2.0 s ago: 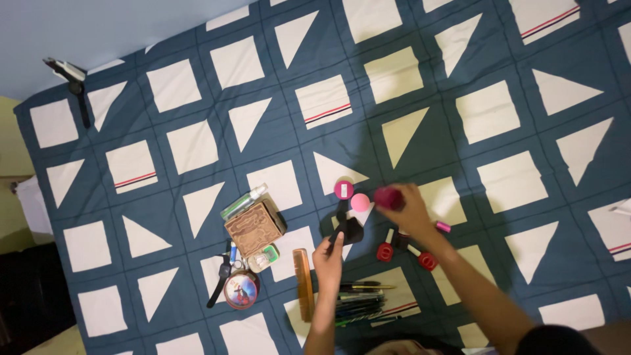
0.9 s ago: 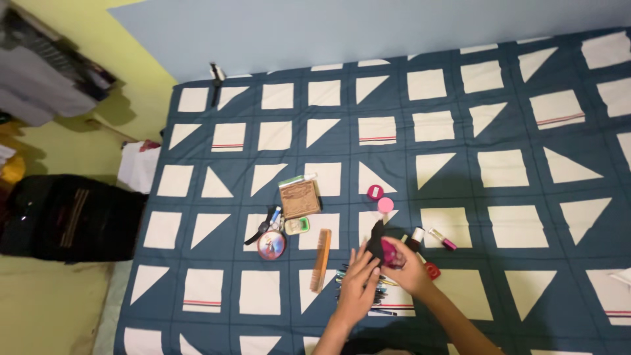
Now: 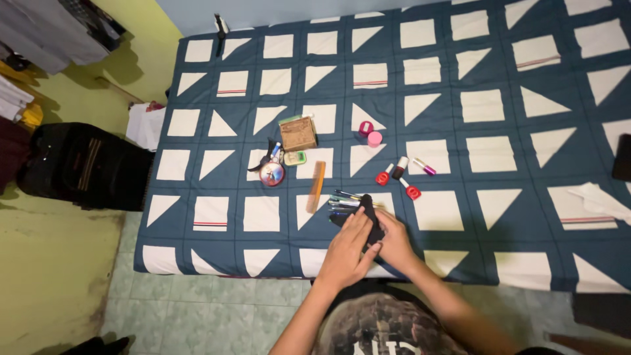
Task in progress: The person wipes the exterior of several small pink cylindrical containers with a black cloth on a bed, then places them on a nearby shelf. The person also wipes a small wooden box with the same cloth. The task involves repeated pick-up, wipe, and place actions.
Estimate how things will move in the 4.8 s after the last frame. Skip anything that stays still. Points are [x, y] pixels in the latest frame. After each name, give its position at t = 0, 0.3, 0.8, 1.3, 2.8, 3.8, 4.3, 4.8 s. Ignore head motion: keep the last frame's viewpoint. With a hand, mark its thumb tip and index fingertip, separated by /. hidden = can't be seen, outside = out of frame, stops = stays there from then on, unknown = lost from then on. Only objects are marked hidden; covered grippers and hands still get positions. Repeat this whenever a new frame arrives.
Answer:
magenta round jar: [376, 207] [377, 229] [390, 244] [394, 258] [402, 247] [415, 238] [406, 246] [412, 255]
black cloth: [369, 217] [367, 231] [380, 236] [391, 245] [392, 235] [404, 241] [403, 238] [406, 251]
left hand: [378, 246]/[370, 219] [374, 265]/[369, 241] [382, 268]/[382, 240] [385, 261]/[391, 244] [392, 250]/[388, 236] [408, 260]/[408, 244] [400, 249]/[403, 231] [397, 259]/[406, 240]
right hand: [366, 231]/[365, 209] [372, 245]/[375, 218] [381, 260]/[391, 231] [381, 268]/[391, 242] [405, 254]/[402, 233] [421, 240]/[412, 225] [399, 260]/[407, 232] [405, 269]/[408, 235]

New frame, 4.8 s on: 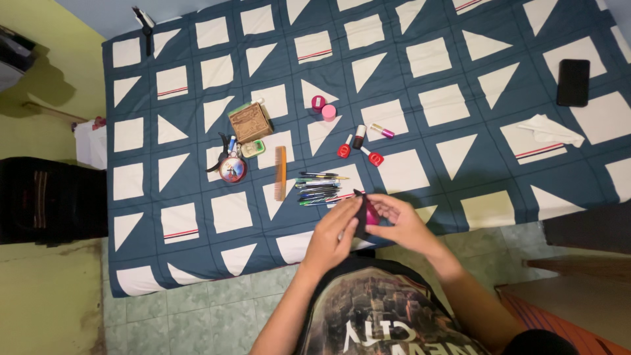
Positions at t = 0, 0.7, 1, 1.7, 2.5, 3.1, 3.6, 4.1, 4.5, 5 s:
magenta round jar: [372, 214] hidden hidden [359, 220] [355, 223] [374, 209] [389, 204] [409, 220] [403, 220] [372, 221]
black cloth: [361, 212] [364, 218] [359, 222] [351, 214] [352, 205] [363, 209] [365, 215] [370, 198] [380, 192] [372, 192]
left hand: [354, 221]/[359, 201] [366, 236]/[365, 212] [361, 239]/[358, 210] [349, 212]/[352, 204] [344, 206]/[348, 213] [365, 218]/[360, 195] [371, 215]/[371, 208] [376, 198]/[374, 192] [379, 211]/[381, 198] [371, 237]/[366, 210]
right hand: [368, 229]/[365, 196] [372, 223]/[364, 196] [370, 235]/[371, 191] [362, 237]/[364, 208] [364, 239]/[364, 212] [380, 214]/[373, 204] [388, 217]/[398, 198] [407, 231]/[418, 215] [400, 229]/[408, 212] [372, 233]/[376, 205]

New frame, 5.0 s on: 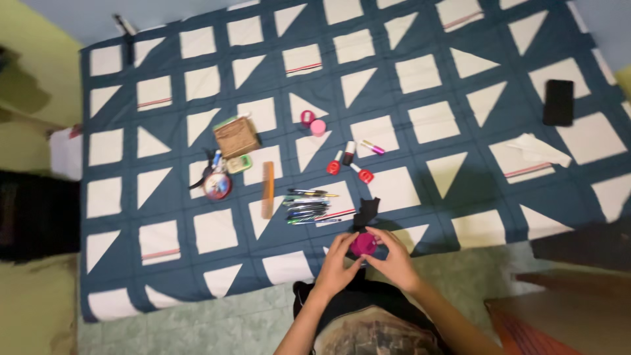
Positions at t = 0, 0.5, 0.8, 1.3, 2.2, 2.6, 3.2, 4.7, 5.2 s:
magenta round jar: [364, 244] [322, 258] [299, 283] [242, 348] outside outside outside hidden hidden
left hand: [363, 260]/[358, 232] [324, 278]/[308, 258] [300, 313]/[283, 293] outside outside outside outside unknown
right hand: [364, 255]/[368, 227] [322, 274]/[323, 247] [300, 302]/[300, 274] outside/[237, 342] outside outside outside unknown

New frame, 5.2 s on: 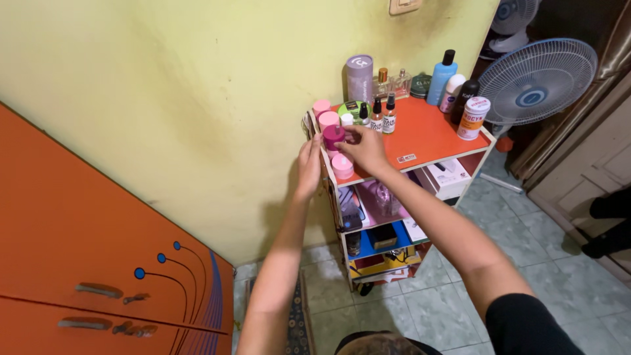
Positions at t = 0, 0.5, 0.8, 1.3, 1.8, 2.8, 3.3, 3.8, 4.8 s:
magenta round jar: [334, 137] [333, 137] [331, 138] [334, 143] [336, 145] [378, 206] [378, 206] hidden hidden
left hand: [315, 137]/[324, 136] [314, 139]/[321, 136] [315, 140]/[322, 136] [318, 146]/[322, 143] [320, 151]/[323, 147] [449, 299]/[452, 290] outside outside outside
right hand: [337, 145]/[342, 128] [336, 145]/[341, 128] [336, 146]/[340, 130] [338, 152]/[344, 135] [345, 156]/[351, 139] [506, 305]/[505, 298] outside outside unknown

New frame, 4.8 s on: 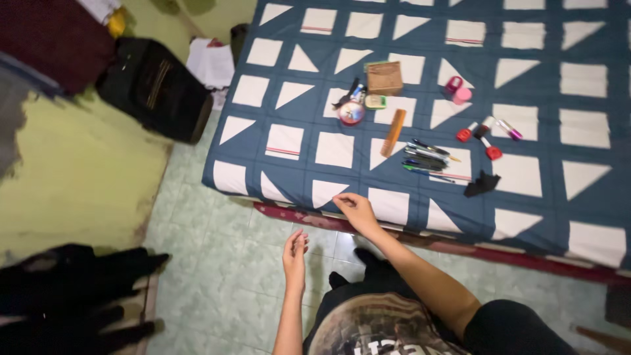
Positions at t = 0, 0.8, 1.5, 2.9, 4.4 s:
black cloth: [482, 184] [482, 184] [488, 193] [437, 131] [459, 146]
light pink round jar: [461, 96] [461, 96] [461, 96] [461, 96] [476, 156]
left hand: [301, 239]/[302, 230] [395, 197]/[395, 193] [445, 188]/[441, 185] [436, 137]/[434, 134] [463, 149]/[465, 137]
right hand: [336, 200]/[335, 199] [451, 182]/[450, 180] [476, 194]/[483, 193] [453, 124]/[456, 120] [473, 174]/[467, 158]

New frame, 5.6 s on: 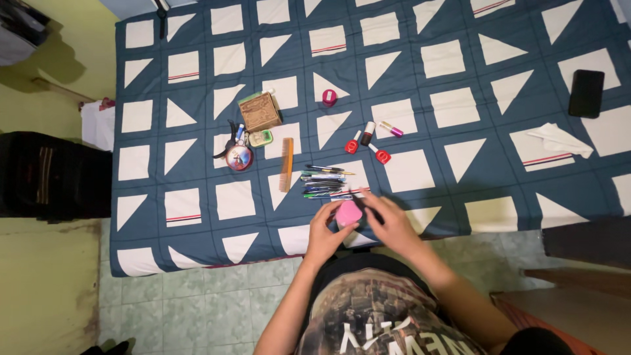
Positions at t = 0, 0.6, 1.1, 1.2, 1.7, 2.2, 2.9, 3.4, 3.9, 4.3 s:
black cloth: [367, 209] [346, 201] [351, 199] [346, 200] [350, 196] [353, 192] [373, 208] [364, 191] [352, 192] [362, 205]
light pink round jar: [348, 213] [350, 215] [348, 214] [348, 215] [351, 210] [352, 208] [359, 204] [358, 201] [349, 209] [360, 199]
left hand: [357, 225]/[345, 201] [356, 224]/[345, 202] [357, 224]/[345, 199] [357, 225]/[347, 199] [355, 218]/[350, 197] [353, 214]/[349, 197] [358, 217]/[350, 197] [354, 215]/[344, 195] [359, 221]/[344, 196] [361, 212]/[345, 189]
right hand: [367, 212]/[364, 188] [356, 222]/[350, 201] [362, 222]/[354, 202] [358, 224]/[350, 202] [360, 218]/[359, 190] [354, 226]/[360, 191] [359, 220]/[365, 189] [363, 215]/[366, 190] [359, 220]/[358, 200] [365, 207]/[366, 186]

